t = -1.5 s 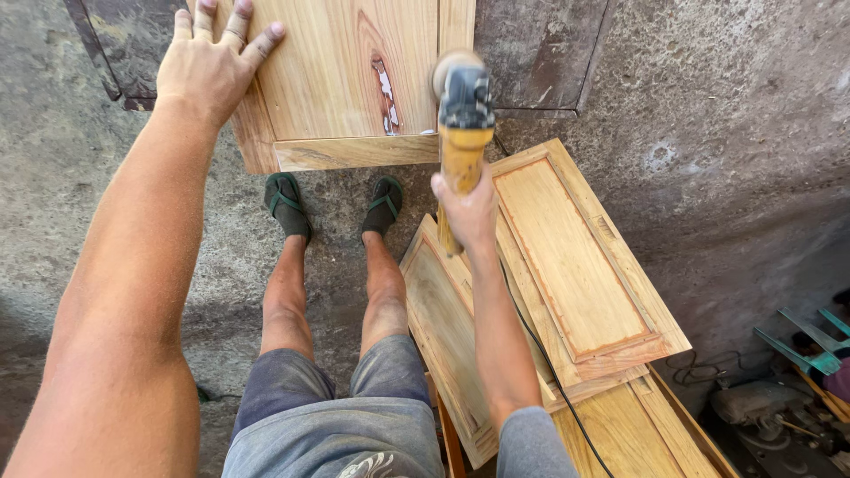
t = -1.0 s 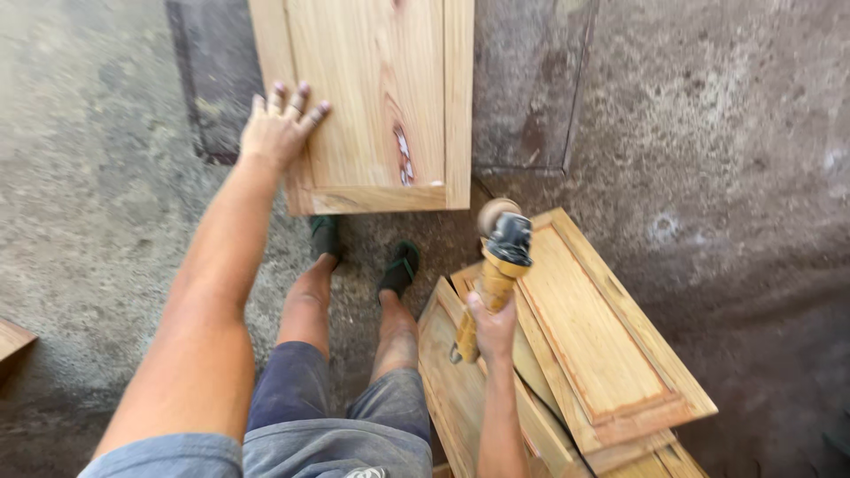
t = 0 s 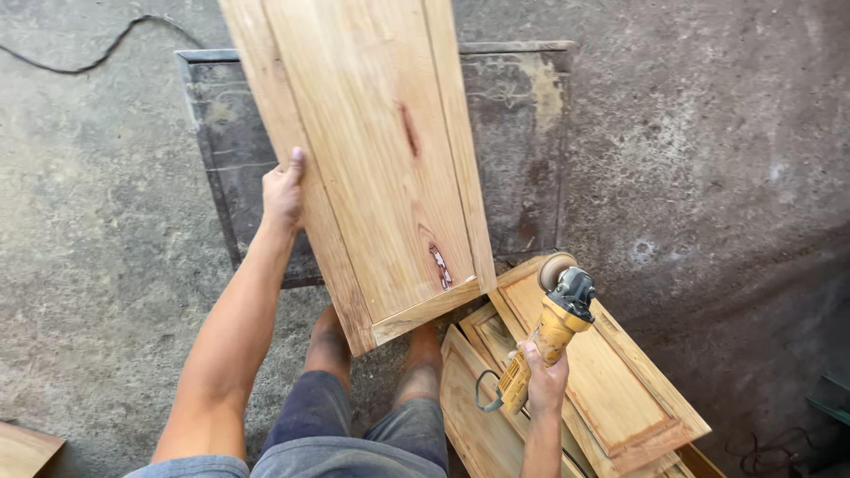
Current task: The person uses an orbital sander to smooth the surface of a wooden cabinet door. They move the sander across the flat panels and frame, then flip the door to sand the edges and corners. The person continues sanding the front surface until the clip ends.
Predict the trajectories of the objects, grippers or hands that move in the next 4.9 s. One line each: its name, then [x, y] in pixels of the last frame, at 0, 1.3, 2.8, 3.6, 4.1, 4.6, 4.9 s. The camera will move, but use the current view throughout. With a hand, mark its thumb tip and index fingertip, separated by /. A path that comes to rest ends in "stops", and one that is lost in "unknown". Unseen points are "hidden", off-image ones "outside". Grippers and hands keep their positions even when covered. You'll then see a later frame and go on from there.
yellow and black power sander: [555, 327] [575, 290] [418, 274] [298, 199] [289, 197] [290, 190] [283, 189]
wooden cabinet door with red knots: [365, 149] [393, 157] stops
left hand: [300, 150]/[315, 157] [436, 249]/[438, 250] [430, 300]/[415, 270] [300, 223]/[292, 205] [285, 215]/[278, 198] [286, 209]/[280, 193] [279, 206]/[276, 189]
right hand: [530, 345]/[538, 334] [552, 315]/[557, 299] [414, 312]/[421, 281] [303, 236]/[311, 218] [290, 231]/[305, 211] [290, 226]/[305, 209] [284, 225]/[302, 204]

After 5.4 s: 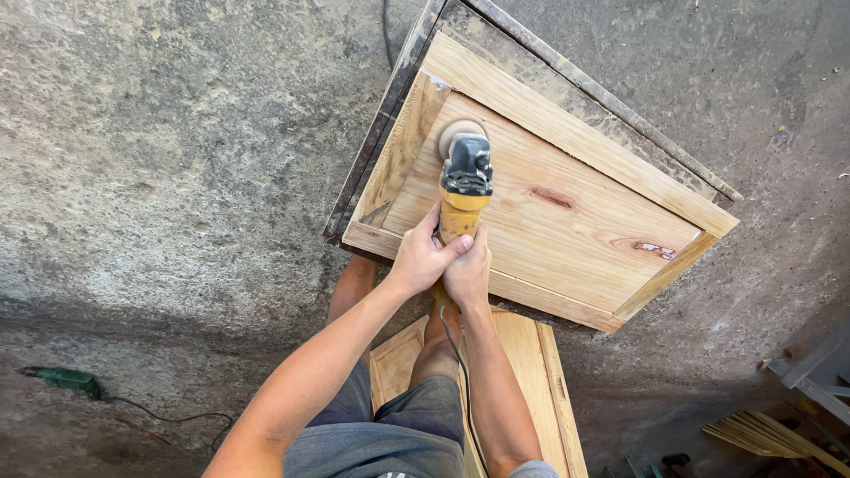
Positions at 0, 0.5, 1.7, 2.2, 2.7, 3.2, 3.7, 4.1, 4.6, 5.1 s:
yellow and black power sander: [464, 206] [455, 204] [476, 200] [474, 186] [482, 192] [458, 175] [461, 181] [498, 207] [476, 176] [467, 177]
wooden cabinet door with red knots: [534, 210] [534, 210] [534, 210] [534, 210] [534, 210] [534, 210] [534, 210] [534, 210] [534, 210] [534, 193]
left hand: [469, 240]/[449, 198] [475, 241]/[457, 207] [491, 232]/[464, 188] [491, 219]/[463, 179] [494, 222]/[466, 180] [476, 207]/[445, 166] [474, 211]/[446, 168] [504, 233]/[475, 188] [493, 211]/[466, 171] [408, 176]/[385, 106]
right hand: [438, 236]/[458, 224] [442, 242]/[462, 226] [452, 227]/[470, 212] [449, 216]/[469, 204] [457, 218]/[471, 207] [436, 208]/[456, 189] [441, 207]/[456, 194] [475, 224]/[486, 213] [456, 206]/[473, 191] [443, 206]/[470, 189]

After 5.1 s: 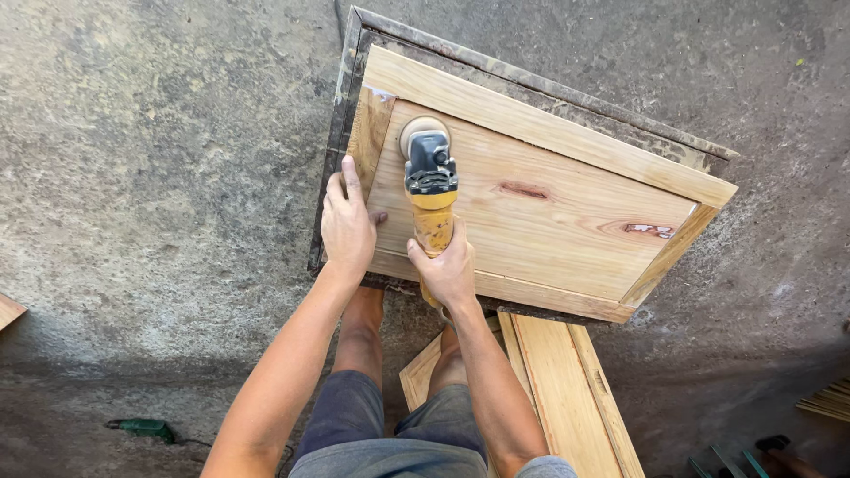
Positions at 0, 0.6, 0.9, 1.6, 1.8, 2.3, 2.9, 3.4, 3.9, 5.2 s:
yellow and black power sander: [432, 206] [473, 216] [484, 224] [513, 230] [558, 244] [514, 231] [587, 257] [610, 259] [614, 266] [585, 254]
wooden cabinet door with red knots: [513, 204] [521, 212] [529, 217] [549, 225] [545, 226] [560, 234] [571, 243] [577, 247] [633, 252] [633, 252]
left hand: [382, 212]/[341, 155] [381, 216]/[343, 160] [380, 217]/[342, 163] [378, 221]/[338, 166] [380, 220]/[341, 166] [378, 222]/[337, 169] [378, 226]/[340, 175] [378, 227]/[339, 173] [471, 251]/[446, 196] [519, 254]/[509, 209]
right hand: [412, 239]/[439, 216] [449, 245]/[475, 230] [458, 254]/[482, 240] [492, 260]/[513, 245] [530, 268]/[550, 258] [501, 267]/[520, 247] [560, 281]/[576, 269] [592, 285]/[605, 271] [603, 293]/[615, 276] [565, 282]/[578, 268]

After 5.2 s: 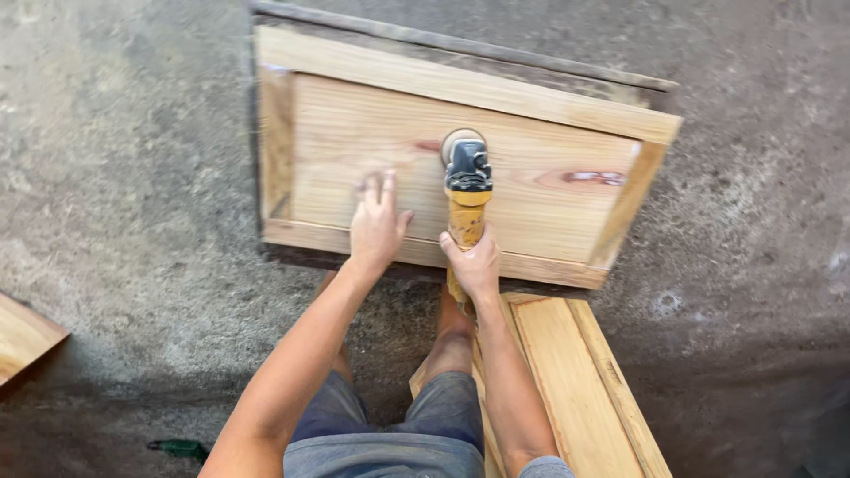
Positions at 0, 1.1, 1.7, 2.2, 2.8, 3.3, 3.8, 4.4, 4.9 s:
yellow and black power sander: [467, 204] [417, 202] [459, 197] [372, 184] [529, 218] [392, 190] [393, 196] [410, 201] [480, 218]
wooden cabinet door with red knots: [454, 162] [421, 163] [437, 172] [459, 182] [461, 184] [462, 168] [463, 164] [471, 173] [464, 170]
left hand: [407, 215]/[378, 166] [322, 205]/[271, 151] [316, 214]/[268, 158] [323, 221]/[276, 166] [320, 211]/[278, 162] [330, 215]/[300, 154] [324, 211]/[302, 154] [315, 212]/[293, 154] [318, 200]/[297, 157]
right hand: [443, 235]/[470, 224] [384, 230]/[416, 219] [429, 224]/[457, 215] [361, 221]/[393, 201] [494, 237]/[514, 233] [367, 224]/[403, 210] [371, 229]/[406, 215] [396, 232]/[427, 218] [449, 237]/[478, 230]

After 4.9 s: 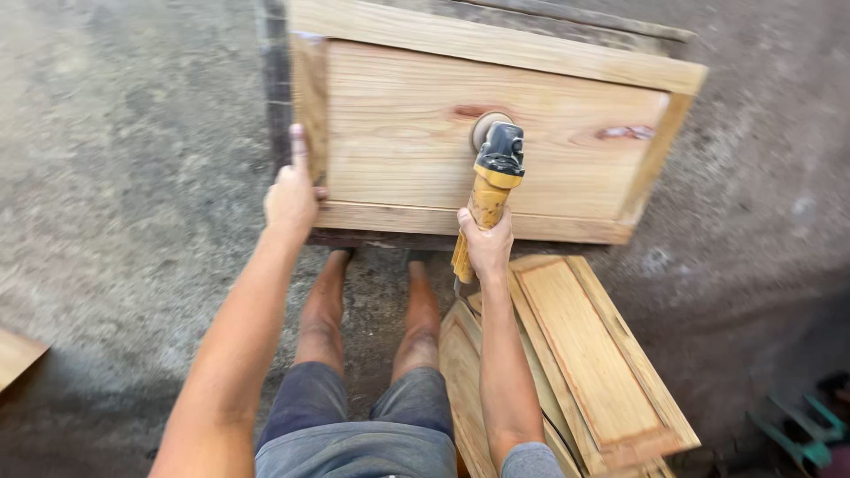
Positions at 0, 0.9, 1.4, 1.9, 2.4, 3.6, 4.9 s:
yellow and black power sander: [493, 186] [378, 173] [418, 180] [526, 188] [398, 183] [376, 186] [388, 189]
wooden cabinet door with red knots: [478, 135] [474, 120] [483, 124] [473, 117] [465, 113] [446, 106] [442, 103]
left hand: [317, 177]/[293, 131] [329, 177]/[305, 113] [327, 180]/[302, 115] [307, 174]/[281, 110] [309, 157]/[289, 99] [307, 168]/[290, 123] [283, 169]/[278, 139]
right hand: [463, 207]/[489, 199] [358, 210]/[388, 196] [394, 211]/[424, 195] [496, 212]/[520, 204] [379, 215]/[408, 200] [357, 219]/[387, 202] [373, 221]/[401, 203]

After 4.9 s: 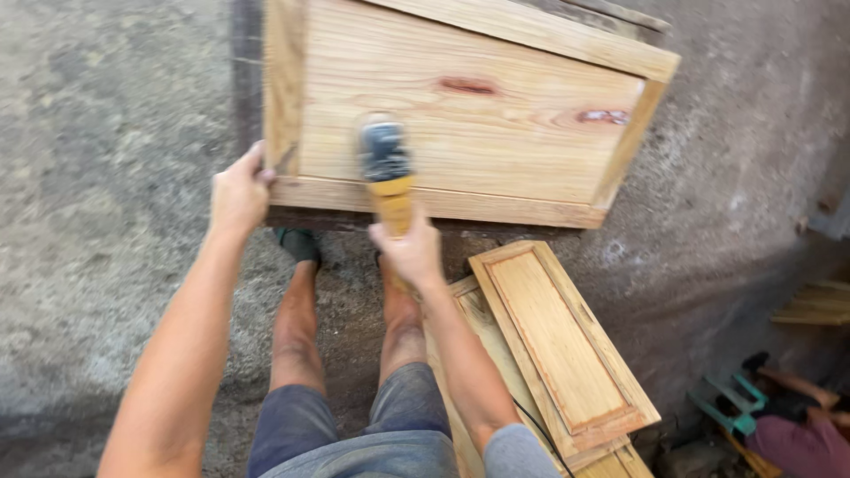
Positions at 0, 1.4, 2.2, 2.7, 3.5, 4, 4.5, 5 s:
yellow and black power sander: [390, 194] [513, 205] [460, 252] [384, 244] [456, 262] [446, 250] [462, 253] [312, 235]
wooden cabinet door with red knots: [458, 109] [481, 126] stops
left hand: [272, 171]/[266, 137] [350, 207]/[341, 161] [480, 277]/[443, 234] [405, 267]/[380, 234] [477, 283]/[444, 248] [474, 273]/[439, 243] [471, 278]/[441, 239] [328, 261]/[305, 228]
right hand: [377, 228]/[402, 209] [509, 236]/[525, 218] [440, 278]/[455, 260] [374, 274]/[395, 252] [441, 286]/[459, 268] [440, 275]/[448, 260] [446, 277]/[455, 261] [312, 270]/[329, 246]

